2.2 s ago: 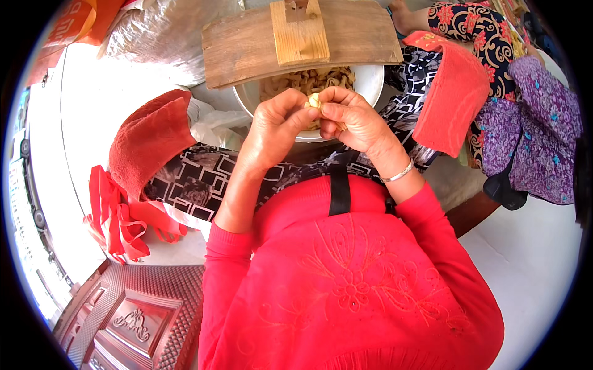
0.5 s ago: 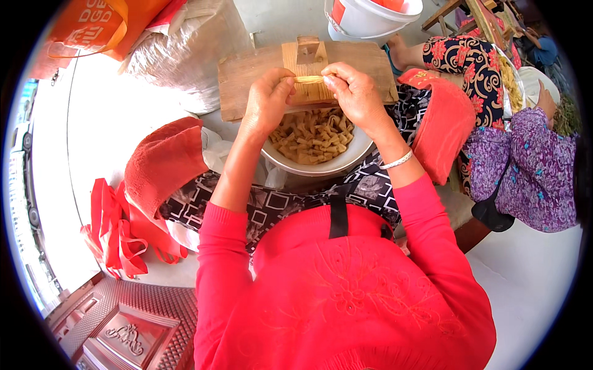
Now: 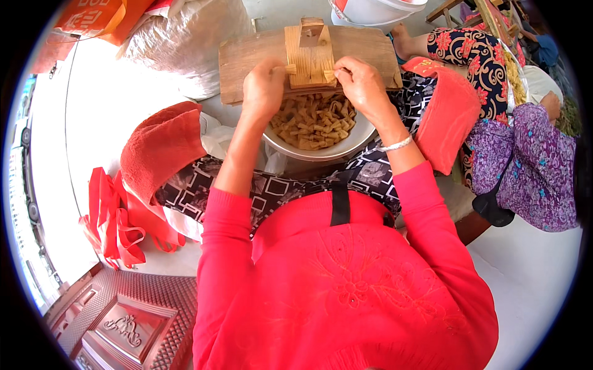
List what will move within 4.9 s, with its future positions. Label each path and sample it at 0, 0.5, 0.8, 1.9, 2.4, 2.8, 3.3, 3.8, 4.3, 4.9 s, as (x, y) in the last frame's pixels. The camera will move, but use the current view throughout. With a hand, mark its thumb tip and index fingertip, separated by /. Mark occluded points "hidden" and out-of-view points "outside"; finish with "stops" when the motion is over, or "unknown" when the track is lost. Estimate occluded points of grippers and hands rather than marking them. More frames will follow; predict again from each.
short yellow tofu skin strip: (291, 69) (298, 108) (280, 128) hidden hidden hidden hidden hidden hidden hidden
long yellow tofu skin strip: hidden hidden hidden hidden (316, 173) (321, 176) (281, 156) (338, 137) (316, 173) (349, 99)
left hand: (286, 67)/(285, 65) (303, 111)/(304, 101) (278, 118)/(285, 112) (258, 126)/(259, 128) (304, 146)/(308, 137) (202, 160)/(214, 176) (362, 175)/(368, 136) (333, 144)/(334, 133) (342, 127)/(344, 147) (330, 99)/(340, 106)
right hand: (337, 71)/(339, 70) (314, 110)/(312, 113) (323, 115)/(328, 115) (329, 86)/(336, 77) (334, 213)/(346, 192) (443, 164)/(443, 156) (345, 166)/(352, 163) (348, 140)/(364, 139) (340, 124)/(348, 112) (338, 95)/(322, 88)

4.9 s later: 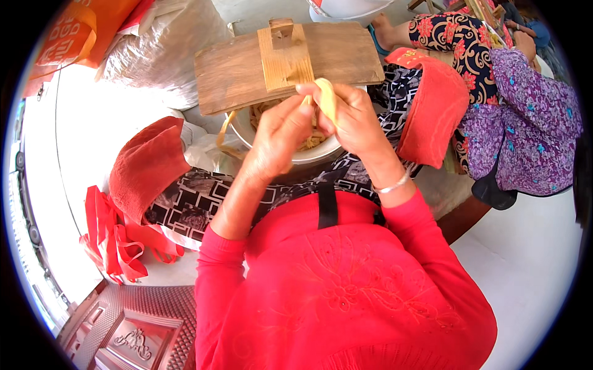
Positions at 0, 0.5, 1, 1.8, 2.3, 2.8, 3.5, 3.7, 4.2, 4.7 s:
long yellow tofu skin strip: (324, 98) (316, 97) (313, 113) (308, 119) (294, 81) (264, 71) (287, 162) (315, 87) (310, 106) (310, 107)
left hand: (305, 100)/(317, 105) (313, 114)/(314, 110) (314, 118)/(310, 100) (291, 123)/(290, 118) (276, 86)/(282, 93) (262, 70)/(257, 73) (280, 103)/(286, 115) (305, 107)/(315, 99) (300, 118)/(302, 106) (310, 115)/(302, 107)
right hand: (312, 95)/(296, 89) (314, 91)/(315, 90) (312, 111)/(303, 110) (313, 101)/(306, 89) (308, 73)/(306, 75) (312, 65)/(312, 66) (291, 156)/(296, 165) (310, 88)/(293, 87) (307, 105)/(306, 111) (306, 114)/(301, 111)

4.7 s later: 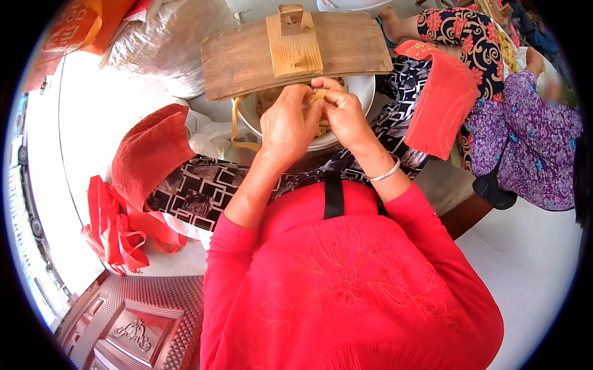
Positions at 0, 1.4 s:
long yellow tofu skin strip: (318, 95) (290, 56)
left hand: (318, 103)/(310, 95) (273, 56)/(275, 57)
right hand: (314, 101)/(309, 99) (308, 49)/(308, 51)

